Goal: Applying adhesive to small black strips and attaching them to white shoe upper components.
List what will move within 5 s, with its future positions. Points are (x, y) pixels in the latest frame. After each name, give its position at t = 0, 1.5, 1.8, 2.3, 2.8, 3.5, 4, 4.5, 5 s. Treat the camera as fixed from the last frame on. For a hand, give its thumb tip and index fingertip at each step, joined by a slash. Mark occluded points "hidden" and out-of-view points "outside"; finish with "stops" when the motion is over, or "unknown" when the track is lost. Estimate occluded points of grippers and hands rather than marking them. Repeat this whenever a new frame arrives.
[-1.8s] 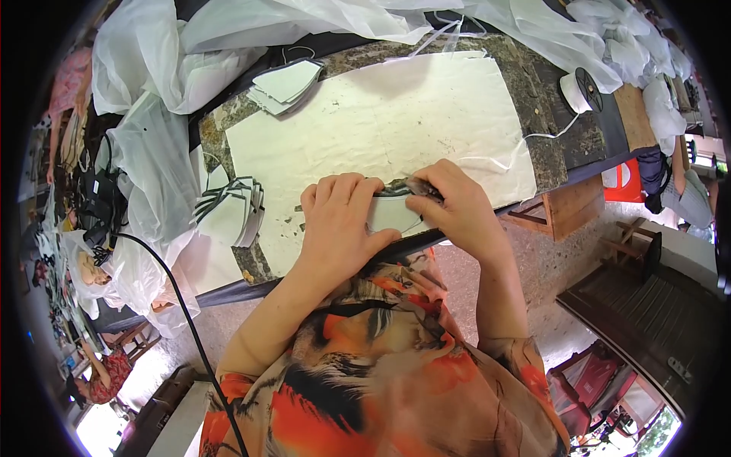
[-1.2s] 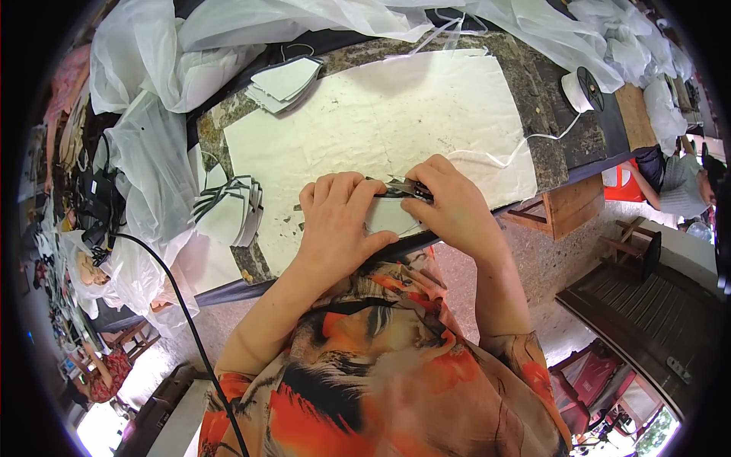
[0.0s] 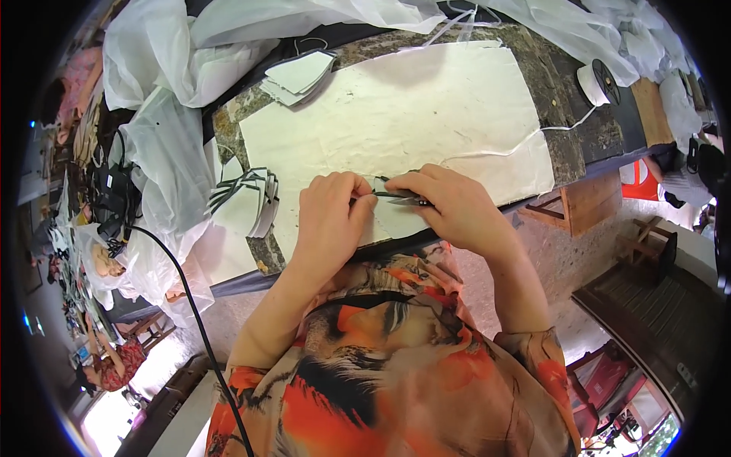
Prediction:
small metal thread snips: (411, 199) (435, 206) (530, 211) (411, 181) (431, 170) (425, 187) (427, 186) (409, 185) (407, 198)
white shoe upper piece with black edging: (386, 217) (396, 209) (452, 230) (382, 211) (371, 212) (370, 222) (372, 227) (365, 236) (359, 231)
white shoe upper piece with black edging: hidden (382, 201) (372, 196) (368, 192) (362, 186) stops
thin white tape strip: (493, 153) (492, 143) (516, 131) (502, 123) (500, 131) (502, 136) (502, 134) (500, 128) (501, 134)
left hand: (370, 201)/(361, 194) (372, 176)/(375, 184) (344, 170)/(340, 171) (383, 221)/(380, 145) (360, 208)/(362, 166) (376, 215)/(372, 205) (374, 219)/(369, 210) (364, 224)/(370, 217) (362, 208)/(366, 209)
right hand: (420, 206)/(396, 186) (416, 213)/(414, 205) (482, 221)/(492, 217) (399, 190)/(392, 182) (398, 188)/(406, 185) (404, 206)/(405, 188) (407, 202)/(407, 190) (391, 194)/(392, 182) (398, 206)/(390, 191)

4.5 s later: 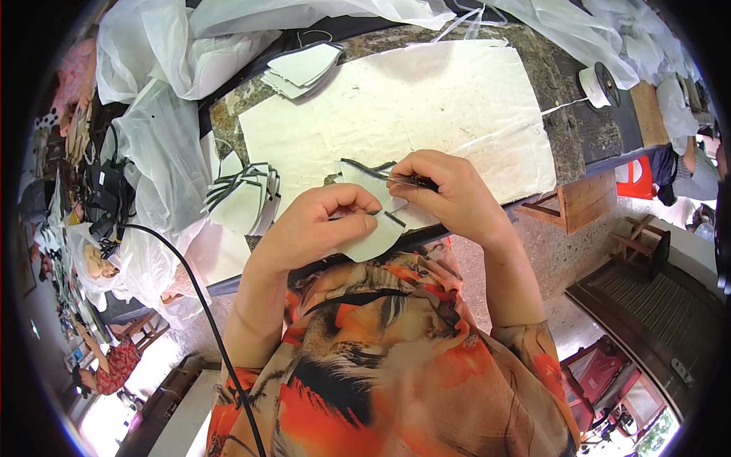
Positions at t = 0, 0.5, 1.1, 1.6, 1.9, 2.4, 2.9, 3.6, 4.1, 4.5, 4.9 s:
small metal thread snips: (415, 182) (414, 195) (398, 187) (395, 186) (395, 184) (436, 152) (419, 183) (415, 226) (428, 223) (382, 235) (372, 190)
white shoe upper piece with black edging: (371, 234) (366, 229) (364, 218) (371, 218) (377, 216) (283, 227) (230, 205) stops
white shoe upper piece with black edging: (369, 185) (369, 185) (369, 185) (369, 185) (369, 185) (369, 185) (375, 193) (377, 213) stops
thin white tape strip: (507, 127) (509, 133) (505, 125) (499, 124) (501, 125) (508, 104) (500, 127) (493, 139) (502, 151) (501, 160) (497, 141)
left hand: (370, 222)/(374, 214) (367, 205)/(370, 206) (362, 196)/(362, 193) (372, 192)/(374, 188) (378, 194)/(380, 189) (277, 214)/(278, 204) (357, 202)/(352, 158) (384, 194)/(387, 189) (377, 236)/(373, 231) (371, 252)/(372, 225) (372, 249)/(373, 221)
right hand: (398, 191)/(398, 179) (406, 204)/(397, 189) (397, 200)/(398, 182) (388, 200)/(394, 184) (393, 197)/(393, 176) (417, 162)/(420, 147) (420, 194)/(408, 175) (412, 225)/(395, 217) (401, 232)/(398, 217) (360, 243)/(363, 234) (363, 198)/(371, 191)

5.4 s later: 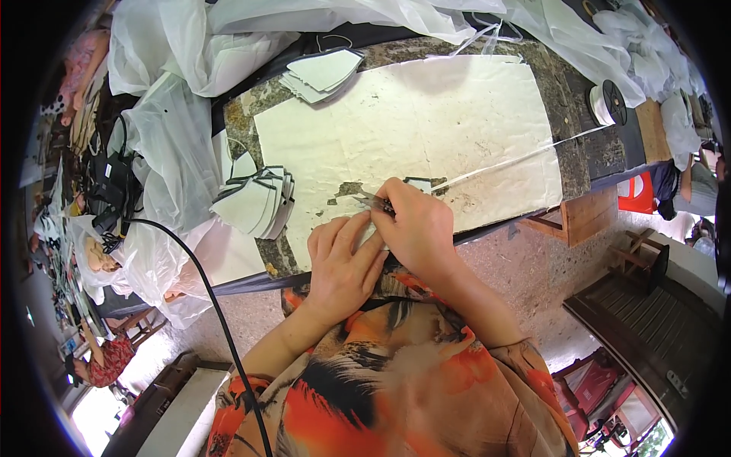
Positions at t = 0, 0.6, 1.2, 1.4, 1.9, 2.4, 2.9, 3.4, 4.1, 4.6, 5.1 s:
small metal thread snips: (378, 205) (403, 197) (405, 197) (403, 199) (402, 199) (431, 198) (435, 192) (434, 190) (445, 202) (439, 211) (467, 248)
white shoe upper piece with black edging: (387, 224) (387, 224) (387, 224) (387, 224) (387, 224) (398, 221) (405, 220) (408, 220) (412, 218) (407, 228) (399, 230)
thin white tape strip: (512, 157) (513, 158) (513, 157) (513, 157) (514, 157) (520, 154) (527, 149) (530, 149) (539, 154) (531, 158) (531, 176)
left hand: (381, 255)/(382, 229) (380, 253)/(380, 226) (382, 249)/(373, 205) (383, 246)/(373, 206) (387, 243)/(379, 206) (389, 238)/(392, 205) (388, 240)/(403, 206) (390, 240)/(408, 205) (401, 237)/(394, 195) (400, 223)/(403, 191) (397, 197)/(402, 185)
right hand: (376, 209)/(385, 200) (397, 203)/(407, 196) (399, 203)/(406, 198) (397, 205)/(405, 197) (399, 203)/(410, 197) (424, 200)/(432, 198) (428, 197)/(439, 193) (428, 195)/(438, 189) (431, 211)/(434, 190) (428, 217)/(429, 203) (442, 259)/(440, 249)

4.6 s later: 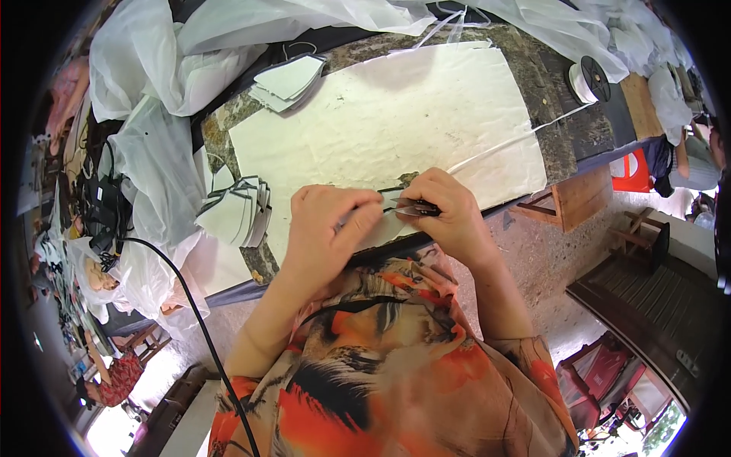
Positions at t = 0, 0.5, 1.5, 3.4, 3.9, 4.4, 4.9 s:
small metal thread snips: (416, 207) (445, 242) hidden (402, 201) (402, 205) (407, 195) (429, 174)
white shoe upper piece with black edging: (383, 226) (375, 229) (359, 235) (375, 231) (381, 232) (385, 230) (216, 222)
white shoe upper piece with black edging: hidden (374, 217) (373, 193) stops
thin white tape strip: (507, 143) (507, 162) (501, 138) (497, 142) (501, 144) (502, 141) (518, 159)
left hand: (376, 221)/(376, 190) (373, 196)/(377, 183) (370, 215)/(369, 212) (377, 219)/(377, 212) (383, 221)/(383, 213) (384, 221)/(385, 213) (219, 221)/(217, 206)
right hand: (406, 213)/(405, 200) (421, 255)/(416, 245) (420, 200)/(403, 180) (405, 206)/(407, 190) (400, 219)/(406, 197) (404, 211)/(411, 199) (414, 186)/(418, 169)

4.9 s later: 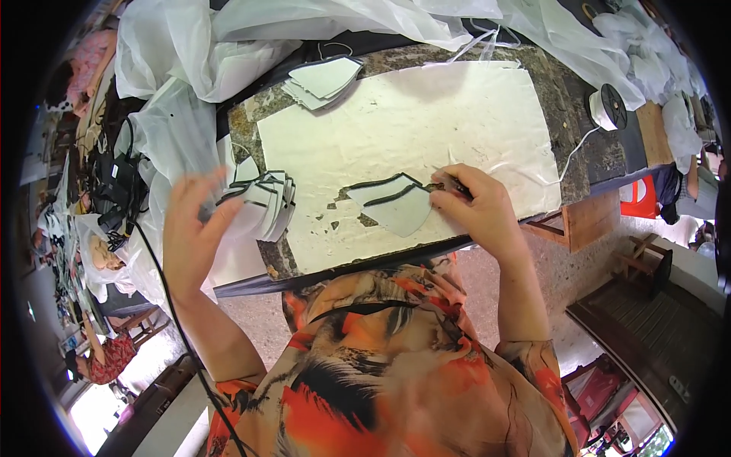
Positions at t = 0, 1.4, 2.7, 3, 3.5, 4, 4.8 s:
small metal thread snips: (452, 185) (430, 211) (395, 201) (394, 202) (407, 201) (417, 205) (432, 199)
white shoe upper piece with black edging: (400, 210) (393, 228) (393, 230) (393, 230) (393, 230) (393, 230) (409, 225)
thin white tape strip: (537, 178) (509, 173) (508, 180) (509, 177) (511, 184) (515, 178) (523, 176)
left hand: (243, 210)/(241, 195) (380, 242)/(379, 223) (380, 254)/(381, 227) (379, 254)/(382, 226) (386, 253)/(383, 215) (392, 244)/(386, 213) (390, 242)/(404, 211)
right hand: (437, 195)/(441, 179) (402, 219)/(405, 218) (395, 207)/(406, 200) (394, 207)/(404, 199) (409, 206)/(416, 199) (419, 210)/(426, 204) (431, 205)/(438, 200)

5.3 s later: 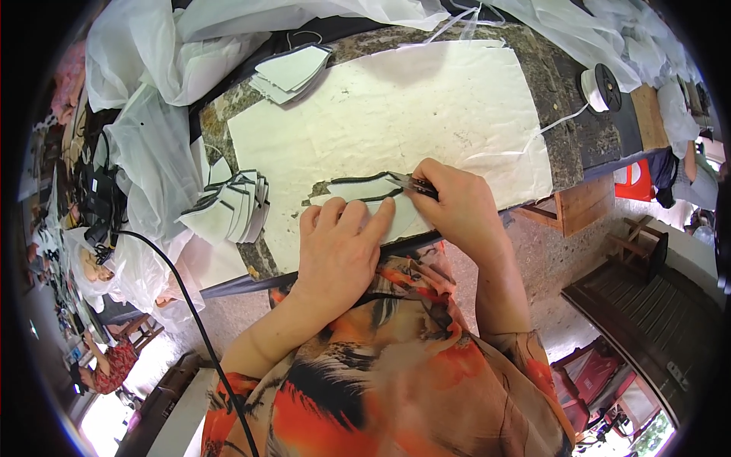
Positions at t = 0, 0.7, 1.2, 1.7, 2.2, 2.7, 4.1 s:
small metal thread snips: (415, 184) (426, 177) (425, 204) (397, 215) (383, 222) (400, 215) (404, 215)
white shoe upper piece with black edging: (394, 217) (389, 217) (372, 238) (358, 245) (365, 252) (366, 254) (220, 217)
thin white tape strip: (514, 154) (499, 121) (513, 137) (501, 145) (497, 141) (492, 133) (499, 146)
left hand: (367, 238)/(388, 203) (364, 233)/(372, 198) (374, 229)/(368, 225) (362, 232)/(368, 223) (373, 238)/(380, 230) (375, 241)/(376, 223) (359, 229)/(362, 220)
right hand: (413, 190)/(423, 183) (410, 193)/(415, 183) (410, 213)/(402, 202) (399, 227)/(394, 208) (388, 234)/(386, 211) (387, 231)/(392, 213) (382, 221)/(384, 214)

